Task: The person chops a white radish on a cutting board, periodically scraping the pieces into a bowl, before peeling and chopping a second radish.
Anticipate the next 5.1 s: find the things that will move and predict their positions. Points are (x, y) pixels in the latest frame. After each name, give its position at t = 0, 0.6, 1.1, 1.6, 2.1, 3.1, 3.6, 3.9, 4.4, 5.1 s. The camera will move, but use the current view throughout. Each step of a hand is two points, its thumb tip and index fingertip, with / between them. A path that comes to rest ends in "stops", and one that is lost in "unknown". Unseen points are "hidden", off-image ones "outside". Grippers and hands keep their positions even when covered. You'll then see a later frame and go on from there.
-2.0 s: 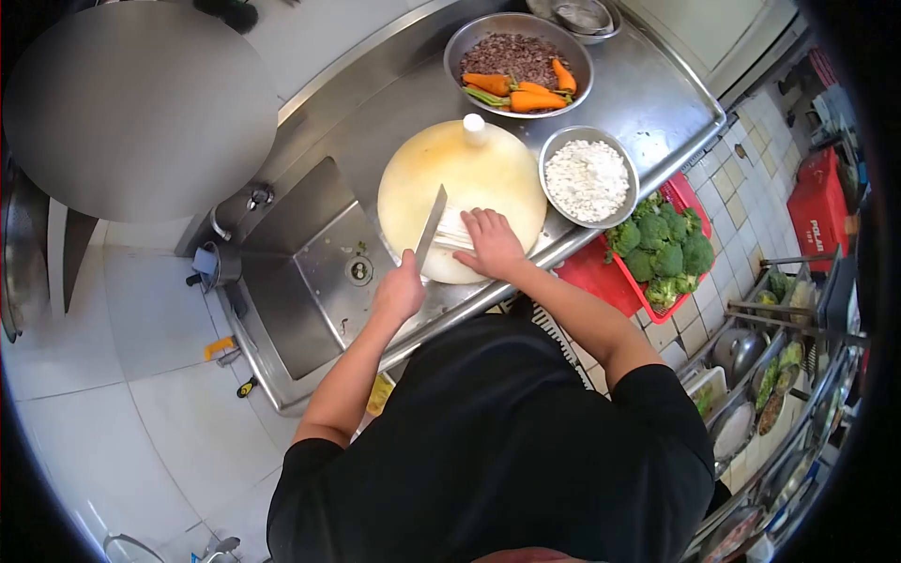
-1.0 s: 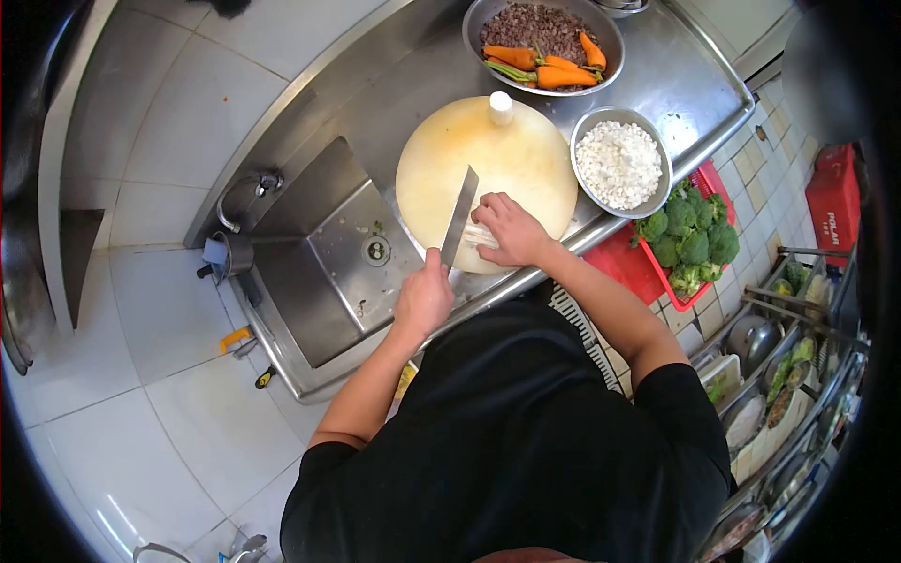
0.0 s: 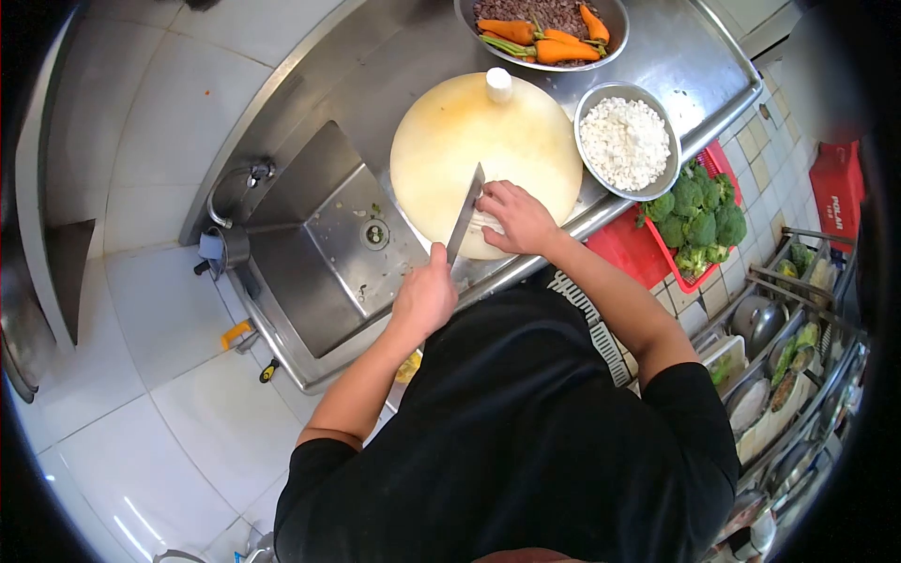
steel cleaver with wooden handle: (463, 220) (474, 215) (477, 200) (486, 195) (487, 216) (497, 200) (501, 187) (510, 164) (462, 213) (435, 226)
bunch of cut white radish pieces: (487, 221) (494, 222) (496, 223) (499, 223) (505, 225) (506, 235) (507, 226) (511, 227) (513, 219) (513, 219)
left hand: (446, 272)/(439, 257) (459, 269)/(451, 253) (461, 251)/(451, 239) (472, 239)/(463, 227) (471, 265)/(461, 253) (480, 244)/(470, 234) (481, 227)/(471, 217) (488, 206)/(479, 197) (453, 245)/(433, 233) (417, 255)/(396, 236)
right hand: (488, 233)/(482, 208) (492, 233)/(489, 209) (497, 233)/(496, 208) (497, 232)/(495, 210) (500, 228)/(499, 216) (506, 246)/(509, 208) (503, 239)/(508, 203) (506, 238)/(511, 208) (442, 202)/(442, 149) (425, 188)/(425, 142)

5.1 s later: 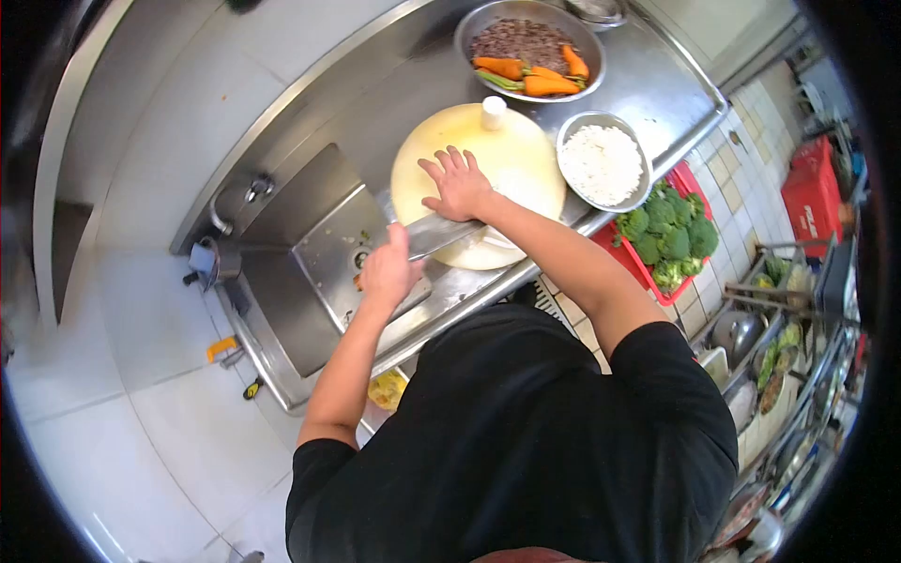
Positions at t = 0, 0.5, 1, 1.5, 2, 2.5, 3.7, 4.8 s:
steel cleaver with wooden handle: (435, 234) (472, 201) (659, 249) (649, 275) (562, 236) (607, 278) (428, 235) (487, 233)
left hand: (417, 261)/(399, 242) (430, 229)/(417, 224) (629, 261)/(625, 259) (618, 282)/(616, 280) (534, 252)/(530, 233) (576, 283)/(580, 270) (416, 272)/(416, 266) (464, 280)/(460, 270)
right hand: (426, 201)/(427, 161) (603, 163)/(600, 167) (717, 413)/(699, 410) (685, 436)/(654, 427) (655, 400)/(640, 392) (606, 444)/(620, 435) (491, 258)/(510, 211) (499, 242)/(504, 222)

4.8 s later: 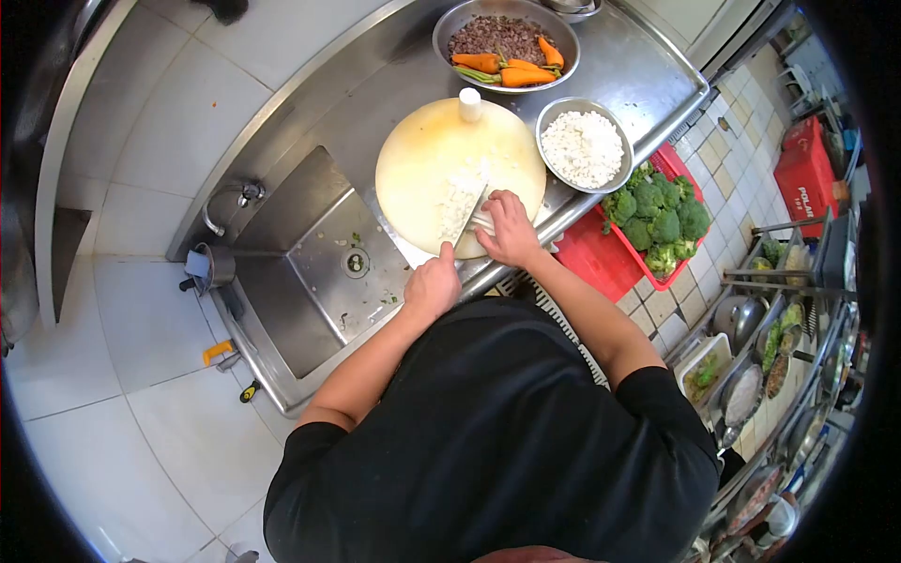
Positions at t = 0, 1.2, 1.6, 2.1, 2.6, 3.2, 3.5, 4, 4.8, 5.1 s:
steel cleaver with wooden handle: (469, 220) (476, 211) (474, 219) (483, 201) (481, 215) (484, 204) (488, 224) (489, 212) (486, 204) (483, 218)
left hand: (448, 267)/(444, 258) (459, 251)/(450, 244) (455, 264)/(446, 258) (464, 244)/(455, 238) (460, 261)/(451, 256) (467, 246)/(457, 240) (472, 270)/(462, 263) (475, 255)/(465, 248) (462, 243)/(453, 235) (458, 260)/(450, 253)
right hand: (481, 228)/(485, 207) (483, 221)/(481, 210) (491, 219)/(490, 210) (490, 231)/(494, 207) (494, 230)/(494, 213) (501, 228)/(501, 214) (499, 227)/(497, 214) (489, 240)/(498, 216) (501, 223)/(507, 207) (501, 217)/(501, 209)

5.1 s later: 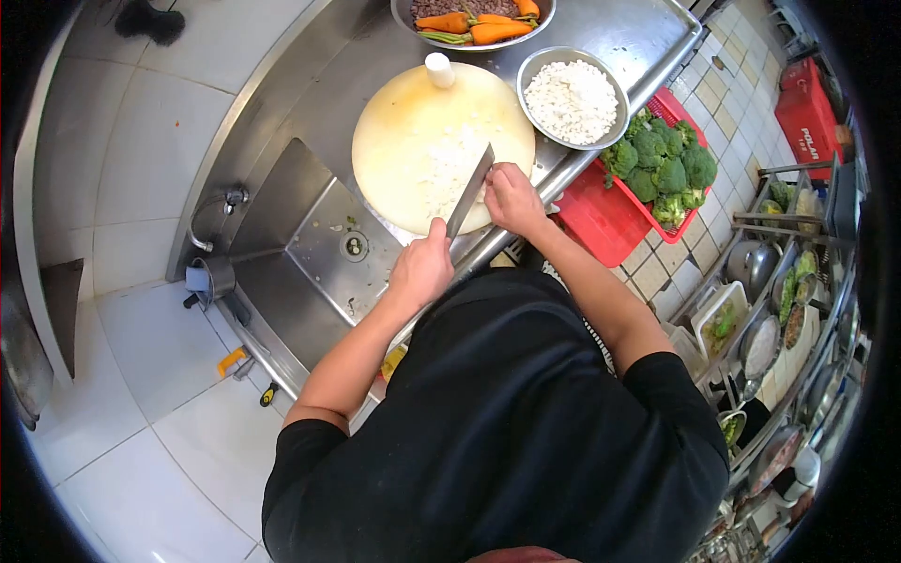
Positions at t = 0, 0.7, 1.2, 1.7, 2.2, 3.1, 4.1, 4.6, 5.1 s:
steel cleaver with wooden handle: (469, 194) (478, 181) (483, 175) (461, 187) (466, 204) (454, 181) (343, 183) (443, 201) (454, 171)
bunch of cut white radish pieces: (477, 184) (488, 190) (485, 192) (479, 195) (477, 199) (448, 190) (448, 190) (438, 171) (458, 140)
left hand: (447, 243)/(438, 236) (456, 225)/(446, 216) (458, 216)/(449, 207) (436, 228)/(427, 221) (438, 246)/(430, 238) (417, 221)/(412, 210) (329, 211)/(337, 215) (447, 234)/(451, 235) (452, 213)/(454, 217)
right hand: (490, 188)/(489, 180) (497, 188)/(497, 180) (498, 191)/(496, 184) (486, 198)/(490, 183) (492, 200)/(494, 188) (491, 195)/(496, 195) (459, 190)/(498, 145) (430, 187)/(455, 151) (436, 159)/(462, 121)

